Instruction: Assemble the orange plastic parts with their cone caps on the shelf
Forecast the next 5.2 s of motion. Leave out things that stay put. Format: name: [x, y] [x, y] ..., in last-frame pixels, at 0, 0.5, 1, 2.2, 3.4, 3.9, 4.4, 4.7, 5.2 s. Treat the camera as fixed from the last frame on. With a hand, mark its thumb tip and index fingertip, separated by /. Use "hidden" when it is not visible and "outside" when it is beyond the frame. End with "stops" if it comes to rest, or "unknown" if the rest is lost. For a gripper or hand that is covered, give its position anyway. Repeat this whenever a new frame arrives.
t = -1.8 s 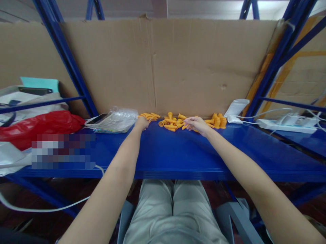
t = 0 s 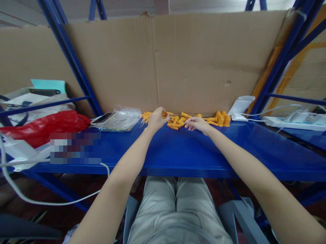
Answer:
orange T-handle corkscrew: [165, 114] [179, 111] [173, 117] [173, 120] [183, 118] [181, 122] stops
orange cone cap: [170, 114] [185, 120] [188, 121] [186, 119] [191, 121] [188, 122] [187, 123] stops
left hand: [167, 116]/[165, 114] [188, 126]/[187, 122] [171, 119]/[175, 111] [174, 123]/[176, 119] [182, 123]/[186, 120] [182, 125]/[185, 122] [183, 127]/[183, 123] [180, 127]/[181, 123] [180, 124]/[180, 122]

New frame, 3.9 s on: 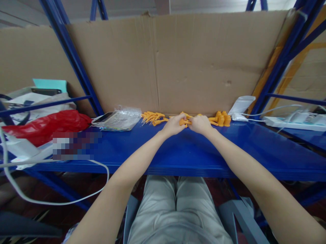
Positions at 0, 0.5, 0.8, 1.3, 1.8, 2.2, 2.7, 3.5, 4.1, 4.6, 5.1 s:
orange T-handle corkscrew: [182, 121] [180, 121] [180, 123] [180, 121] [179, 121] [176, 120] stops
left hand: [182, 125]/[185, 122] [184, 127]/[184, 123] [180, 127]/[182, 123] [180, 124]/[181, 122] [179, 125]/[181, 124] [178, 124]/[178, 122] [176, 123]/[177, 120] [181, 125]/[179, 125] [183, 125]/[179, 126] [175, 122]/[176, 119] [178, 123]/[178, 122]
right hand: [189, 123]/[190, 123] [188, 123]/[190, 124] [187, 125]/[189, 123] [187, 125]/[188, 124] [189, 123]/[189, 122] [184, 123]/[186, 121] [186, 122]/[186, 120] [187, 121]/[185, 120] [188, 119]/[184, 118] stops

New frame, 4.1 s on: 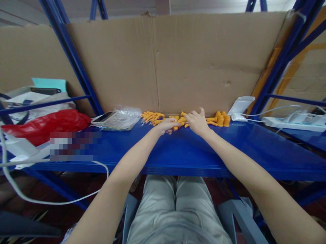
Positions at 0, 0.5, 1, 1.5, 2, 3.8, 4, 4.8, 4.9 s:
orange cone cap: [183, 120] [184, 121] [184, 119] [184, 120] [185, 121] [226, 120] [227, 119] [226, 122] [226, 122]
left hand: [182, 125]/[178, 125] [174, 122]/[176, 119] [177, 123]/[177, 121] [178, 124]/[176, 124] [178, 124]/[177, 124] [176, 125]/[175, 124] [176, 125]/[175, 124] [179, 127]/[179, 127] [178, 128]/[179, 127]
right hand: [187, 119]/[184, 118] [185, 123]/[185, 118] [187, 120]/[185, 117] [185, 122]/[184, 118] [187, 122]/[186, 119] [222, 122]/[228, 119] [222, 119]/[227, 117] [181, 127]/[181, 127] [181, 128]/[180, 128]

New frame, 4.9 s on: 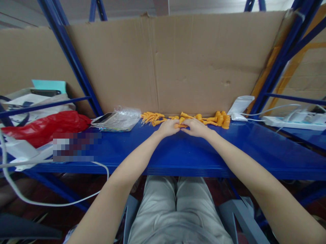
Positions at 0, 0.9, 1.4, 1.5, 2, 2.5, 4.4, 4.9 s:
orange T-handle corkscrew: [179, 125] [190, 111] [191, 111] [192, 111] [190, 112] [157, 108] [146, 117] [146, 117]
left hand: [178, 128]/[179, 127] [181, 126]/[184, 118] [188, 130]/[189, 128] [188, 128]/[189, 128] [187, 124]/[187, 126] [158, 114]/[159, 114] [151, 120]/[151, 119] [149, 120]/[149, 116]
right hand: [181, 128]/[180, 128] [190, 118]/[192, 119] [183, 116]/[191, 121] [184, 115]/[191, 120] [184, 114]/[189, 121] [183, 120]/[186, 122] [185, 123]/[186, 125] [184, 122]/[186, 124]

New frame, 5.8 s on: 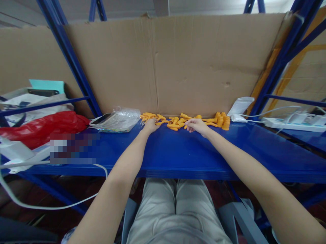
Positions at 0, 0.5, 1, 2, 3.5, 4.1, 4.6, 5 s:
orange T-handle corkscrew: [157, 123] [162, 117] [176, 122] [172, 121] [172, 116] [175, 122] stops
orange cone cap: [165, 121] [167, 122] [181, 123] [185, 120] [183, 119] [185, 122] [184, 121] [194, 121]
left hand: [160, 126]/[159, 123] [164, 116]/[165, 114] [176, 123]/[177, 124] [172, 123]/[174, 118] [173, 120]/[175, 115] [177, 125]/[178, 120] [176, 125]/[176, 120] [176, 125]/[175, 121]
right hand: [184, 124]/[186, 126] [184, 124]/[186, 126] [179, 122]/[174, 127] [186, 118]/[186, 118] [186, 119]/[183, 115] [190, 122]/[186, 120] [186, 123]/[182, 118] [192, 122]/[189, 120]

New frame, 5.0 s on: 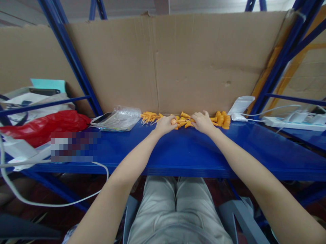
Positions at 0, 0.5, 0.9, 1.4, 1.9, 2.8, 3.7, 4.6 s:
orange T-handle corkscrew: [174, 121] [174, 122] [174, 121] [175, 118] [178, 115] [187, 111] [167, 107] [149, 117]
orange cone cap: [194, 120] [218, 116] [224, 117] [227, 122] stops
left hand: [176, 124]/[176, 120] [176, 124]/[175, 119] [176, 124]/[175, 119] [175, 122]/[179, 116] [176, 121]/[182, 115] [190, 129]/[189, 129] [170, 115]/[168, 117] [155, 118]/[156, 117]
right hand: [192, 121]/[189, 119] [215, 120]/[215, 117] [220, 122]/[219, 118] [198, 114]/[196, 114] [186, 123]/[185, 123] [183, 117]/[190, 121] [184, 120]/[182, 121] [185, 128]/[180, 130]

